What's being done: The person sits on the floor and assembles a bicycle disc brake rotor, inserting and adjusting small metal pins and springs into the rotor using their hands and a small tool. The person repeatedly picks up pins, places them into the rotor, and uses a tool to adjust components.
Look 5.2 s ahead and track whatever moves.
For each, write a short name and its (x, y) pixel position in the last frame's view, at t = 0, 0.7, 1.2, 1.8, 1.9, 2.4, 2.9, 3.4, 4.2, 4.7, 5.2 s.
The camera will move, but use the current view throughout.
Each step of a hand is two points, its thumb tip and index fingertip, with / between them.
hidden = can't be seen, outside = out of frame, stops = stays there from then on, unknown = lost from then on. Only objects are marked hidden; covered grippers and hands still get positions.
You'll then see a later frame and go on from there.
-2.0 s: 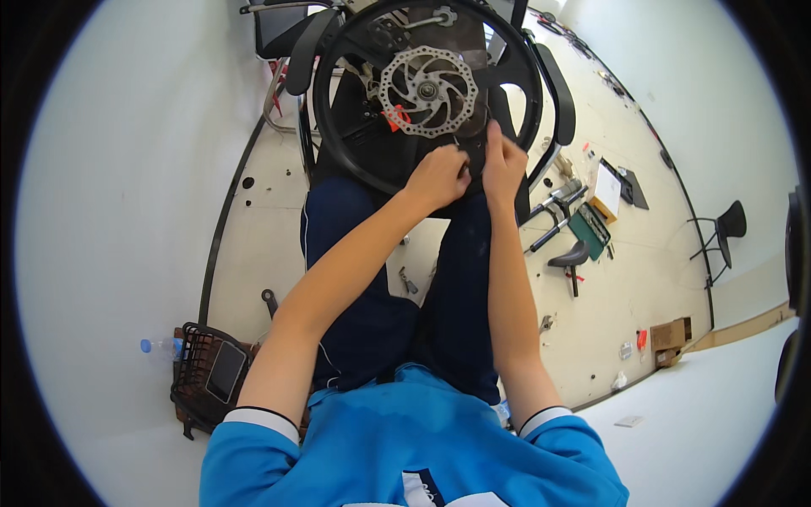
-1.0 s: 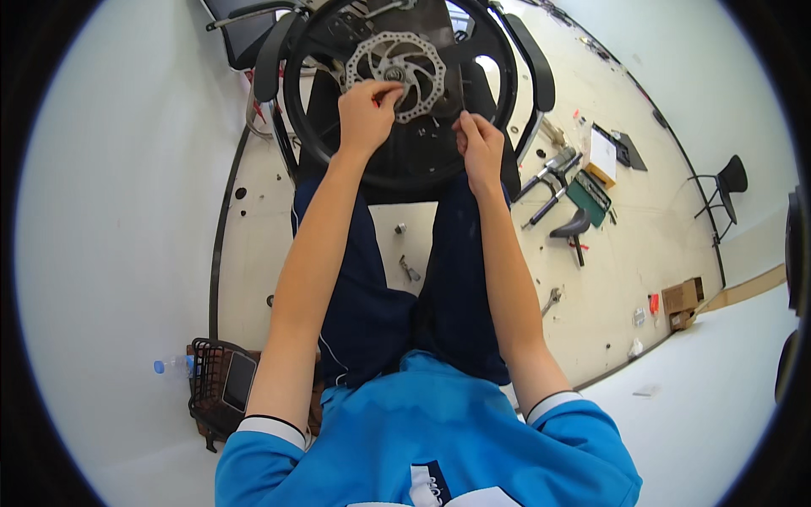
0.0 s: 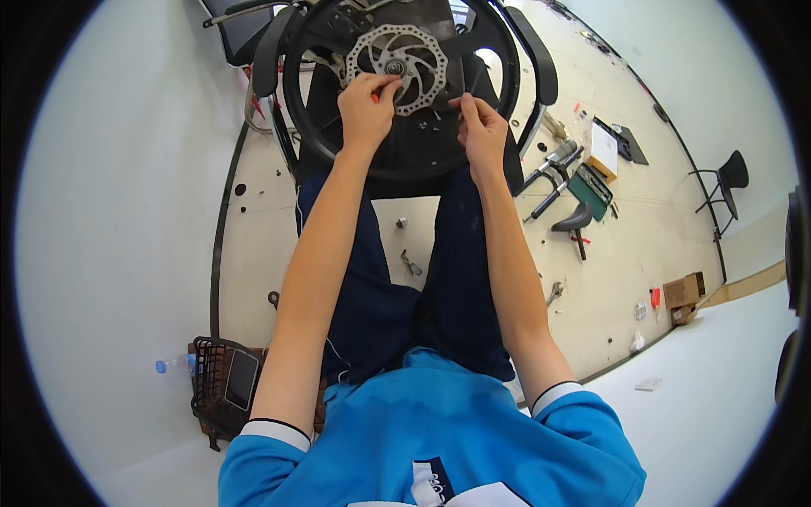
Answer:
black L-shaped hex key: (464, 81) (438, 62) (430, 61) (412, 57) (405, 60) (394, 54) hidden hidden (393, 63) (423, 49) (407, 49)
right hand: (464, 97)/(449, 109) (426, 69)/(420, 71) (424, 65)/(418, 66) (396, 73)/(407, 75) (393, 79)/(407, 80) (391, 73)/(409, 74) (394, 74)/(396, 67) (398, 79)/(390, 65) (397, 73)/(392, 62) (411, 64)/(405, 55) (396, 65)/(394, 58)

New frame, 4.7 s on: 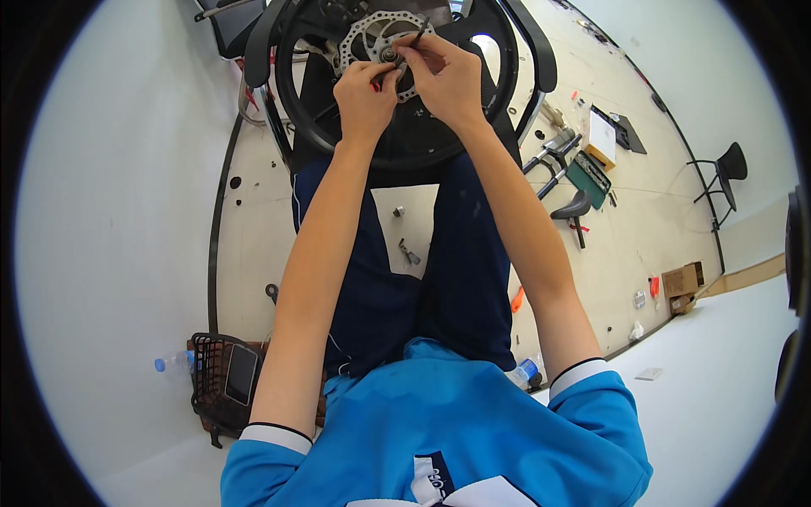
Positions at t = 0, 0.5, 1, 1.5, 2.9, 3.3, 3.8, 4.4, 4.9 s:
black L-shaped hex key: (419, 35) (403, 35) (405, 43) (410, 53) (393, 48) (410, 66) (395, 64) (391, 45) (380, 53)
right hand: (407, 50)/(401, 41) (392, 52)/(390, 45) (395, 57)/(390, 48) (400, 63)/(398, 55) (393, 61)/(388, 46) (398, 69)/(392, 60) (397, 63)/(408, 56) (389, 57)/(397, 47) (386, 59)/(385, 40)

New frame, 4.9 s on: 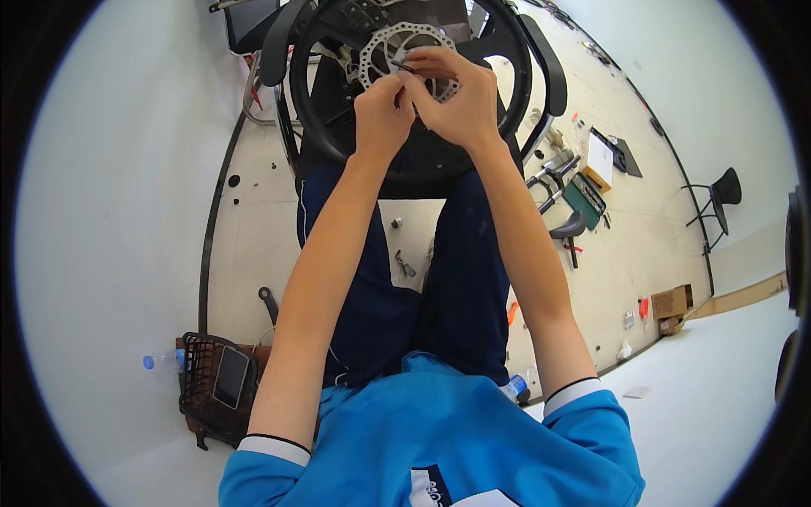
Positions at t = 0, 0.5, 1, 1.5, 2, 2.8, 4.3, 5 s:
black L-shaped hex key: (403, 66) (412, 67) (410, 62) (408, 58) (430, 65) (513, 154) (452, 158) (444, 190)
left hand: (414, 80)/(412, 76) (412, 79)/(412, 77) (416, 79)/(415, 80) (412, 74)/(412, 66) (422, 88)/(425, 80) (439, 144)/(443, 134) (455, 128)/(455, 121) (453, 137)/(455, 131)
right hand: (409, 73)/(410, 54) (435, 71)/(405, 58) (439, 60)/(426, 52) (428, 54)/(425, 39) (436, 71)/(447, 56) (509, 154)/(515, 146) (465, 129)/(458, 122) (461, 137)/(456, 129)

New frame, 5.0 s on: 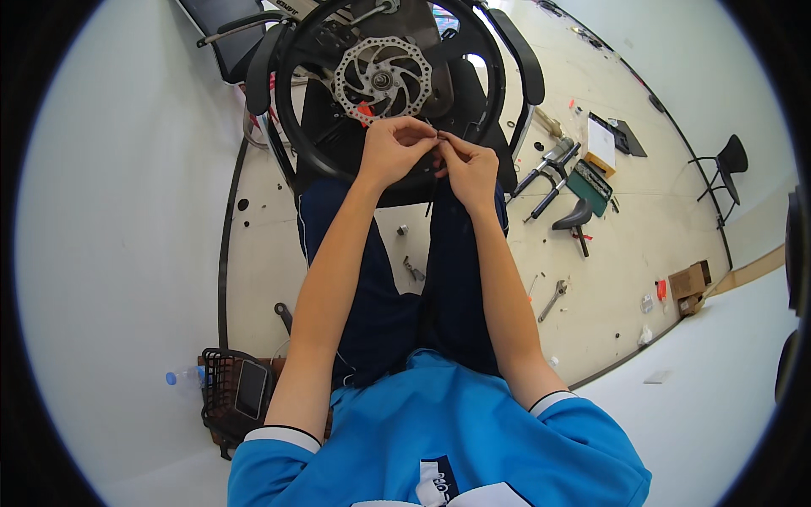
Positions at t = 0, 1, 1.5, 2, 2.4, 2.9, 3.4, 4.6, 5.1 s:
black L-shaped hex key: (432, 193) (427, 196) (425, 199) (422, 206) (410, 203) hidden hidden hidden hidden
small metal rotor bolt: (438, 134) (441, 136) (439, 138) (437, 141) (435, 139) (436, 135) (406, 123) (371, 86) (368, 88)
left hand: (434, 140)/(434, 134) (432, 139)/(433, 133) (431, 141)/(432, 136) (431, 145)/(431, 139) (427, 142)/(428, 137) (426, 137)/(429, 133) (400, 123)/(400, 119) (373, 88)/(367, 87) (364, 92)/(366, 88)
right hand: (442, 140)/(437, 132) (439, 143)/(435, 139) (441, 142)/(436, 138) (438, 148)/(431, 144) (432, 149)/(427, 142) (438, 144)/(432, 140) (408, 128)/(403, 130) (455, 135)/(452, 131) (454, 135)/(450, 132)

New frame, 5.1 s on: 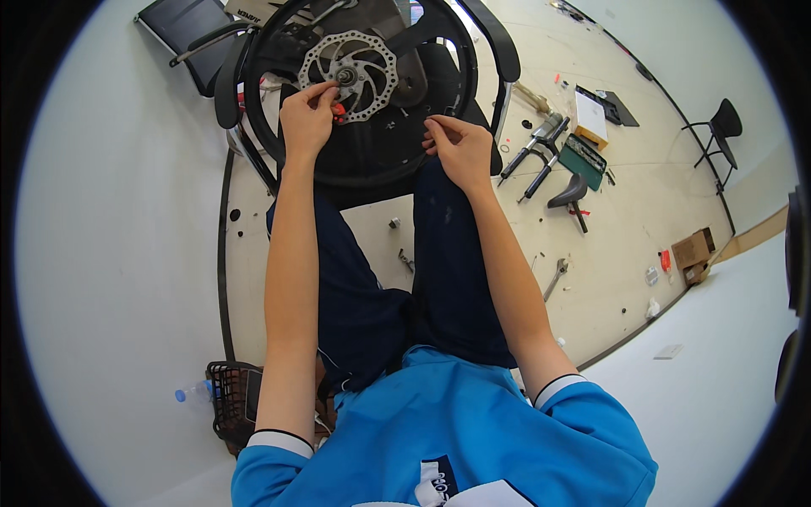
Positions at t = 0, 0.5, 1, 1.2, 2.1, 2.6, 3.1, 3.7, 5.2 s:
black L-shaped hex key: hidden hidden (350, 79) (348, 79) (311, 80) (321, 69) (329, 80) (327, 92) (332, 88)
right hand: (430, 123)/(426, 119) (431, 119)/(427, 116) (365, 33)/(361, 26) (361, 32)/(357, 26) (315, 80)/(306, 66) (320, 81)/(320, 68) (316, 88)/(323, 80) (329, 81)/(322, 72) (325, 85)/(317, 73)

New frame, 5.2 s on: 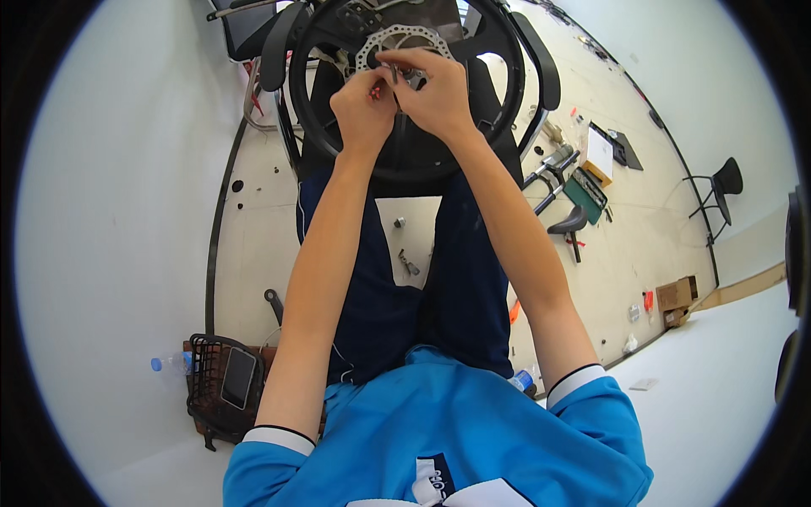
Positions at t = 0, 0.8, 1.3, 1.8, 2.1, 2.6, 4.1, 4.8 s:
black L-shaped hex key: (394, 76) (394, 80) (399, 80) (394, 73) (382, 60) (408, 60) hidden hidden
right hand: (388, 71)/(383, 57) (391, 72)/(382, 58) (389, 67)/(394, 61) (387, 74)/(391, 66) (388, 79)/(381, 55) (395, 67)/(400, 65) (390, 76)/(413, 70) (403, 80)/(419, 76)

